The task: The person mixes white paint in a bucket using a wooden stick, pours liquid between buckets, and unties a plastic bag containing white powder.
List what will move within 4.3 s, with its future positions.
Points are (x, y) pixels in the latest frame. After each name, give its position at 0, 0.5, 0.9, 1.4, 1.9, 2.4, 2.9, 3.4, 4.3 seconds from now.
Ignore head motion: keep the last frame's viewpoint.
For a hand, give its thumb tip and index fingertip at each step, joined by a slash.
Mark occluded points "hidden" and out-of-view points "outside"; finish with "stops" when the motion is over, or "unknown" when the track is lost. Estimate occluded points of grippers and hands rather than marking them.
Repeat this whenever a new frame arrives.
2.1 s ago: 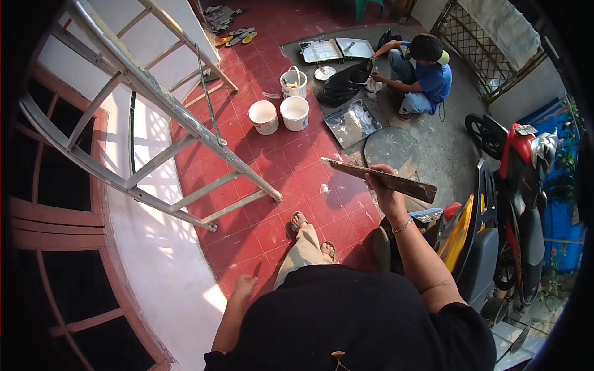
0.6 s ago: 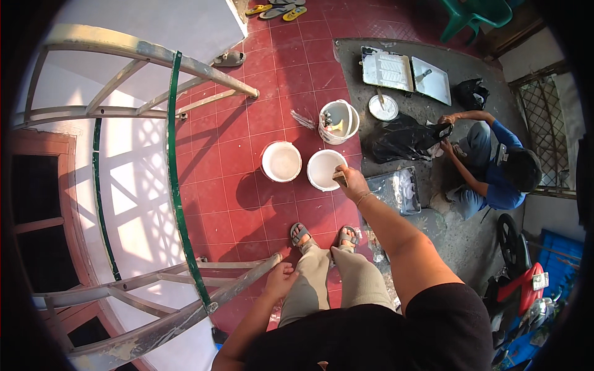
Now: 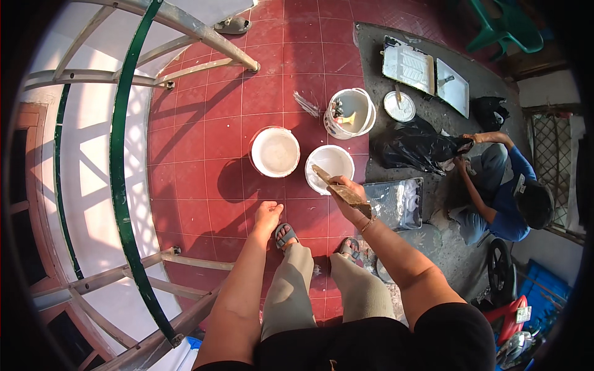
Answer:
long wooden stick: (341, 190) (364, 184) (375, 166) (372, 151) (369, 151) (373, 172) (373, 165) (380, 166) (383, 165)
red and white paint bucket with red handle: (276, 152) (276, 152) (276, 152) (276, 152) (276, 152) (276, 152) (272, 155) (271, 166) (272, 167)
left hand: (281, 206)/(276, 204) (294, 200)/(288, 198) (294, 191)/(287, 189) (281, 190)/(269, 184) (263, 170)/(264, 170) (262, 168)/(264, 168) (260, 171)/(262, 169) (256, 182)/(255, 176) (252, 178)/(250, 176)
right hand: (332, 190)/(335, 182) (348, 183)/(352, 179) (348, 173)/(352, 166) (339, 161)/(341, 154) (334, 165)/(337, 159) (337, 177)/(340, 172) (343, 178)/(347, 174) (347, 181)/(350, 175) (347, 166)/(351, 164)

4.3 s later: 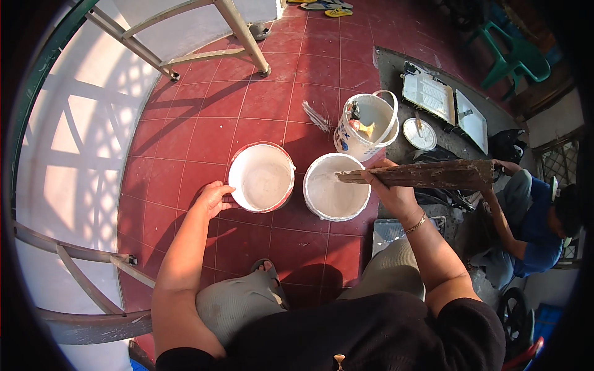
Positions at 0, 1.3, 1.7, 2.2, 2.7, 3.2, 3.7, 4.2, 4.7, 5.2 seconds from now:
long wooden stick: (415, 175) (416, 189) (426, 188) (430, 188) (423, 195) (426, 197) (429, 192) (412, 226) (385, 246) (385, 246)
red and white paint bucket with red handle: (262, 177) (266, 178) (255, 166) (258, 143) (280, 131) (294, 125) (309, 107) (311, 125) (333, 100) (337, 106)
left hand: (234, 187)/(232, 186) (239, 187)/(237, 181) (229, 178)/(229, 174) (230, 156)/(228, 155) (248, 155)/(242, 139) (259, 164)/(246, 134) (272, 151)/(255, 119) (278, 133)/(263, 119) (286, 101)/(271, 58) (290, 96)/(280, 75)
right hand: (366, 175)/(370, 174) (374, 188)/(375, 188) (380, 189)/(382, 189) (386, 188)/(387, 190) (382, 189)/(382, 187) (387, 185)/(387, 184) (391, 181)/(391, 179) (380, 223)/(380, 196) (381, 220)/(382, 198) (436, 157)/(434, 142)

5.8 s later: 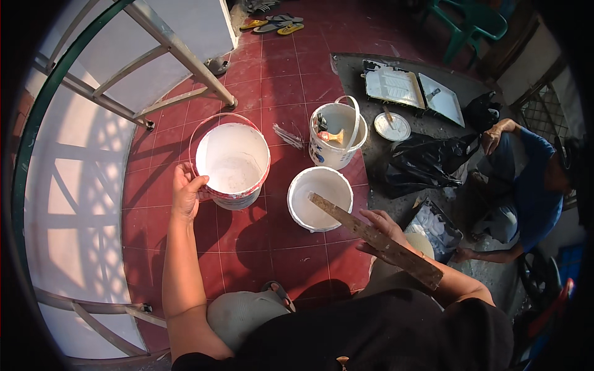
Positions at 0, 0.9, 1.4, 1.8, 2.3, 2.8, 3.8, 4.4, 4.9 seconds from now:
long wooden stick: (373, 238) (373, 178) (377, 180) (384, 171) (381, 171) (376, 170) stops
red and white paint bucket with red handle: (233, 163) (251, 190) (256, 197) stops
left hand: (201, 174)/(193, 165) (230, 186)/(222, 190) (233, 205)/(230, 198) (232, 203)/(232, 200) (232, 201)/(233, 200) (230, 201)/(229, 200) (228, 197)/(228, 199) (228, 196)/(226, 197) (227, 186)/(218, 188)
right hand: (359, 250)/(362, 209) (340, 194)/(345, 183) (344, 200)/(348, 186) (354, 194)/(355, 182) (355, 190)/(357, 181) (349, 197)/(351, 185) stops

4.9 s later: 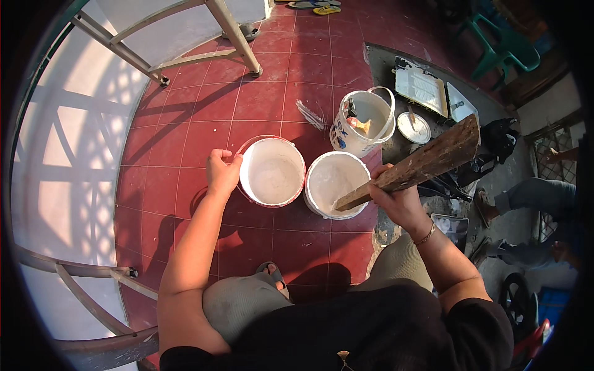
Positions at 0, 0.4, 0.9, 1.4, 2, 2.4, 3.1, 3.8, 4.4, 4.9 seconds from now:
long wooden stick: (408, 171) (417, 166) (419, 176) (418, 171) (471, 182) (471, 149) (350, 81) (375, 105) (387, 123) (392, 128)
white paint bucket with blue label: (337, 185) (337, 185) (337, 185) (342, 185) (370, 208) (328, 187) (207, 164) (222, 164) (225, 162) (229, 157)
left hand: (240, 155)/(230, 155) (298, 196)/(293, 202) (321, 199)/(320, 205) (321, 200)/(312, 203) (337, 195)/(327, 197) (254, 149)/(234, 152) (172, 156)/(164, 159) (204, 156)/(199, 155) (231, 158)/(230, 157) (251, 155)/(244, 151)
right hand: (373, 186)/(377, 176) (383, 178)/(386, 169) (381, 182)/(385, 174) (382, 177)/(387, 168) (440, 190)/(441, 180) (490, 137)/(476, 121) (294, 95)/(296, 82) (332, 112)/(335, 104) (355, 124)/(354, 113) (357, 126)/(355, 117)

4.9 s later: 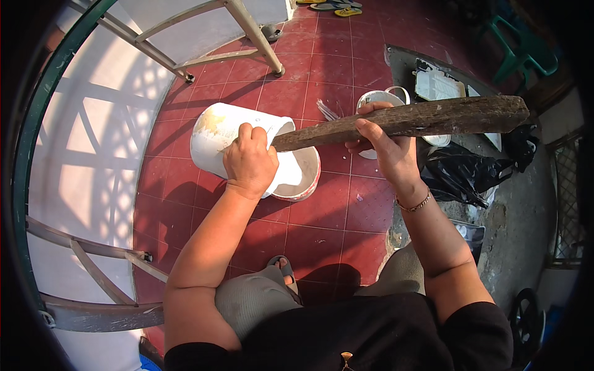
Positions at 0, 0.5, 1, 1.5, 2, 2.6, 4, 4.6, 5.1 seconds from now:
long wooden stick: (397, 122) (409, 126) (408, 137) (403, 149) (403, 155) (398, 152) (370, 37) (469, 156) (442, 148)
white paint bucket with blue label: (242, 147) (250, 145) (256, 143) (264, 144) (269, 148) (253, 144) (240, 107) (383, 216) (361, 194)
left hand: (266, 147)/(259, 143) (289, 145)/(282, 139) (300, 152)/(296, 145) (310, 152)/(307, 149) (316, 158)/(313, 155) (293, 145)/(288, 138) (174, 105)/(164, 121) (351, 197)/(342, 195) (331, 188)/(325, 187)
right hand: (363, 120)/(363, 113) (367, 123)/(367, 117) (379, 133)/(377, 122) (389, 143)/(386, 135) (392, 150)/(388, 142) (384, 147)/(381, 138) outside/(385, 1) (455, 154)/(451, 159) (420, 161)/(419, 160)

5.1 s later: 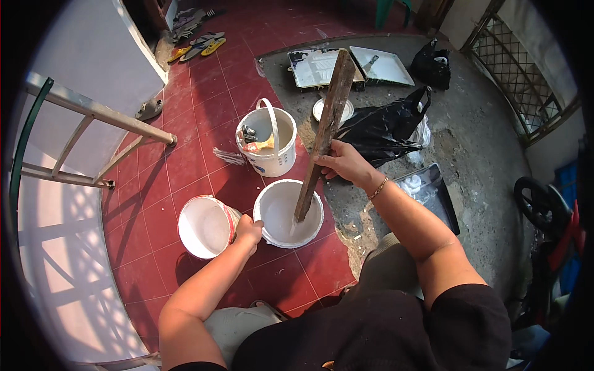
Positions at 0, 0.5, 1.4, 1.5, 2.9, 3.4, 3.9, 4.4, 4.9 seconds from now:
left hand: (261, 222)/(256, 224) (256, 253)/(246, 255) (265, 264)/(257, 240) (266, 264)/(257, 240) (267, 260)/(257, 237) (264, 267)/(255, 243) (267, 260)/(259, 235) (261, 256)/(252, 230) (260, 256)/(253, 229)
right hand: (314, 157)/(317, 154) (364, 198)/(362, 197) (391, 148)/(396, 137) (392, 153)/(395, 146) (417, 183)/(416, 174) (405, 186)/(405, 188) (392, 184)/(391, 177) (400, 169)/(401, 166) (423, 152)/(427, 152)

